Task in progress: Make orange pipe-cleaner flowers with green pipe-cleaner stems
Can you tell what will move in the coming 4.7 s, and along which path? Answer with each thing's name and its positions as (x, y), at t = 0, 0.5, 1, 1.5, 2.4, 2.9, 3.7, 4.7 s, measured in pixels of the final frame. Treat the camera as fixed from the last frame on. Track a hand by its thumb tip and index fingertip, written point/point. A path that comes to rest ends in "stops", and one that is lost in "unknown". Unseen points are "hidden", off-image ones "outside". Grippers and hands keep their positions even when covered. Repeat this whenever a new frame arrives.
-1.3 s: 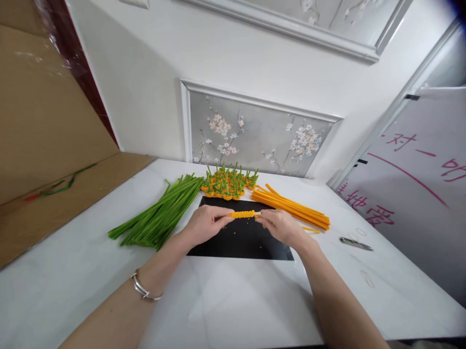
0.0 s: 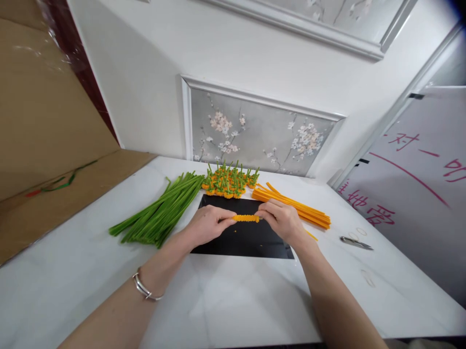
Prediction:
orange pipe cleaner: (248, 218) (249, 215) (248, 207) (249, 206) (251, 209) (251, 208) (248, 218) (243, 225)
thin wooden stick: (243, 218) (245, 215) (244, 209) (243, 208) (245, 210) (246, 210) (245, 219) (254, 223)
left hand: (234, 221)/(238, 222) (236, 218)/(235, 227) (238, 214)/(233, 227) (236, 212)/(240, 213) (237, 215)/(243, 214) (233, 212)/(239, 210) (243, 229)/(246, 218) (248, 237)/(248, 225)
right hand: (258, 211)/(257, 214) (263, 207)/(260, 212) (258, 213)/(253, 205) (260, 207)/(271, 223) (267, 209)/(259, 206) (264, 209)/(259, 205) (261, 214)/(256, 213) (249, 228)/(247, 223)

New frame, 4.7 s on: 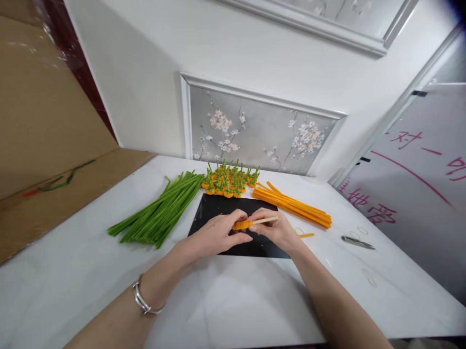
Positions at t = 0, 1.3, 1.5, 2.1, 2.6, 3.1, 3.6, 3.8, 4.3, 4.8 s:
thin wooden stick: (255, 222) (243, 213) (250, 224) (259, 230) (246, 211) (247, 218) (252, 224) (255, 227) (251, 215) (247, 217)
left hand: (249, 236)/(249, 225) (237, 218)/(240, 217) (243, 225)/(243, 227) (249, 233)/(254, 223) (241, 217)/(246, 212) (239, 221)/(248, 215) (243, 226)/(247, 223) (246, 229)/(249, 228) (242, 219)/(250, 213) (241, 219)/(247, 212)
right hand: (250, 228)/(248, 223) (254, 222)/(253, 223) (254, 214)/(253, 213) (255, 219)/(258, 226) (253, 234)/(261, 241) (258, 226)/(256, 234) (261, 212)/(258, 216) (259, 212)/(260, 216) (251, 234)/(263, 244) (255, 233)/(265, 245)

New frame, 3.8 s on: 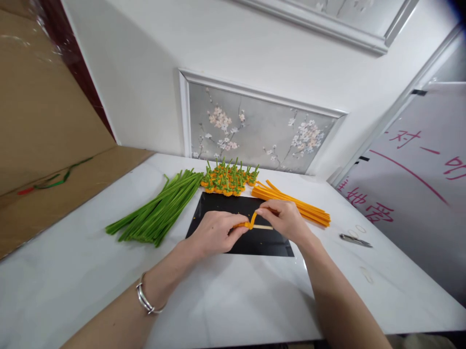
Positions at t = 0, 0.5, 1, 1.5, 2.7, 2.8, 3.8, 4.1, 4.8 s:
orange pipe cleaner: (250, 225) (246, 217) (244, 220) (248, 221) (246, 219) (247, 219) (246, 215) (246, 215) (246, 222)
thin wooden stick: (254, 226) (250, 214) (246, 215) (246, 220) (251, 218) (252, 218) (250, 213) (249, 214) (247, 222)
left hand: (245, 228)/(248, 226) (240, 218)/(249, 212) (240, 217)/(246, 211) (244, 223)/(248, 218) (242, 223)/(249, 220) (242, 224)/(250, 220) (239, 221)/(244, 220) (244, 220)/(249, 212) (242, 224)/(245, 219)
right hand: (258, 210)/(259, 215) (250, 232)/(261, 242) (253, 232)/(264, 243) (258, 216)/(254, 219) (256, 230)/(268, 239) (256, 230)/(268, 239) (255, 231)/(269, 241) (256, 230)/(268, 240) (258, 219)/(253, 224)

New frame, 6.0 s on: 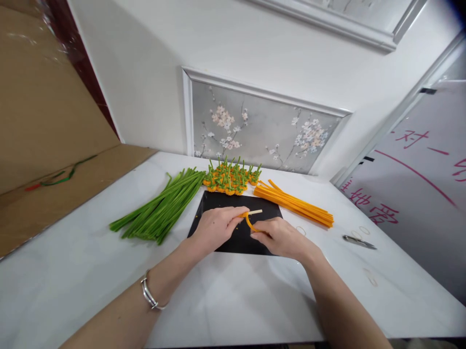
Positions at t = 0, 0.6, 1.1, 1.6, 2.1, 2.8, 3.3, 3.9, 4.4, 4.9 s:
left hand: (241, 217)/(250, 212) (241, 218)/(247, 217) (240, 223)/(251, 216) (241, 220)/(254, 215) (246, 218)/(253, 221) (247, 220)/(258, 217) (246, 219)/(255, 216) (247, 220)/(255, 222) (246, 219)/(251, 229) (245, 213)/(255, 209)
right hand: (256, 233)/(268, 240) (257, 226)/(257, 233) (260, 218)/(255, 221) (262, 214)/(257, 216) (265, 211)/(259, 214) stops

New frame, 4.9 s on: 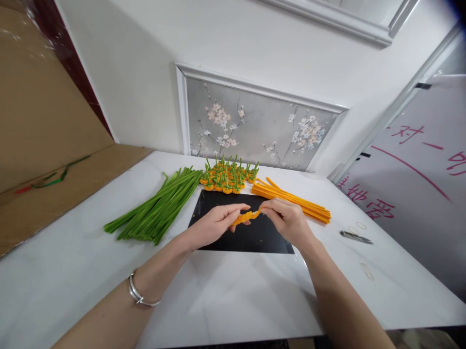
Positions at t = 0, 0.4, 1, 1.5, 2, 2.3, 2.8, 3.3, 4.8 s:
orange pipe cleaner: (248, 216) (246, 220) (246, 223) (241, 214) (247, 223) (250, 227) (247, 218) (242, 217) (247, 214)
thin wooden stick: (245, 218) (243, 220) (248, 223) (238, 209) (244, 224) (247, 228) (246, 219) (240, 214) (242, 213)
left hand: (241, 211)/(251, 208) (244, 223)/(249, 225) (247, 226)/(250, 226) (235, 213)/(240, 210) (244, 225)/(246, 222) (247, 229)/(247, 231) (243, 219)/(252, 211) (235, 215)/(242, 211) (241, 215)/(248, 206)
right hand: (263, 209)/(258, 212) (257, 216)/(252, 217) (255, 221)/(251, 227) (253, 228)/(259, 238) (258, 215)/(253, 216) (258, 212)/(256, 215) (252, 226)/(258, 235) (255, 227)/(257, 235) (254, 227)/(264, 238)

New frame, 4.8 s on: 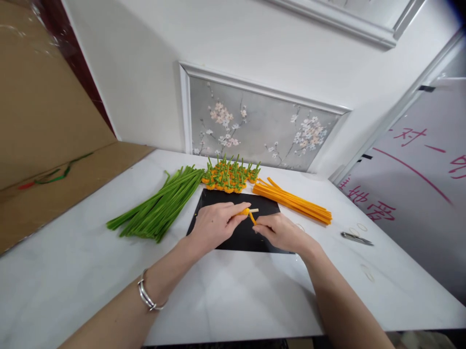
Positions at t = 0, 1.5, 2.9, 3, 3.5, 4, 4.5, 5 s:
orange pipe cleaner: (249, 213) (253, 224) (250, 220) (250, 220) (254, 224) (250, 213) (247, 211) (249, 217)
thin wooden stick: (244, 212) (236, 223) (229, 220) (230, 220) (232, 222) (229, 216) stops
left hand: (243, 214)/(250, 206) (253, 228)/(248, 228) (245, 220)/(250, 213) (248, 222)/(251, 216) (254, 228)/(249, 228) (247, 216)/(253, 209) (243, 212)/(248, 209) (246, 218)/(248, 216)
right hand: (256, 226)/(266, 237) (261, 210)/(261, 217) (260, 221)/(255, 226) (260, 219)/(254, 222) (260, 212)/(259, 219) (255, 216)/(258, 229) (253, 220)/(256, 230) (256, 215)/(257, 219)

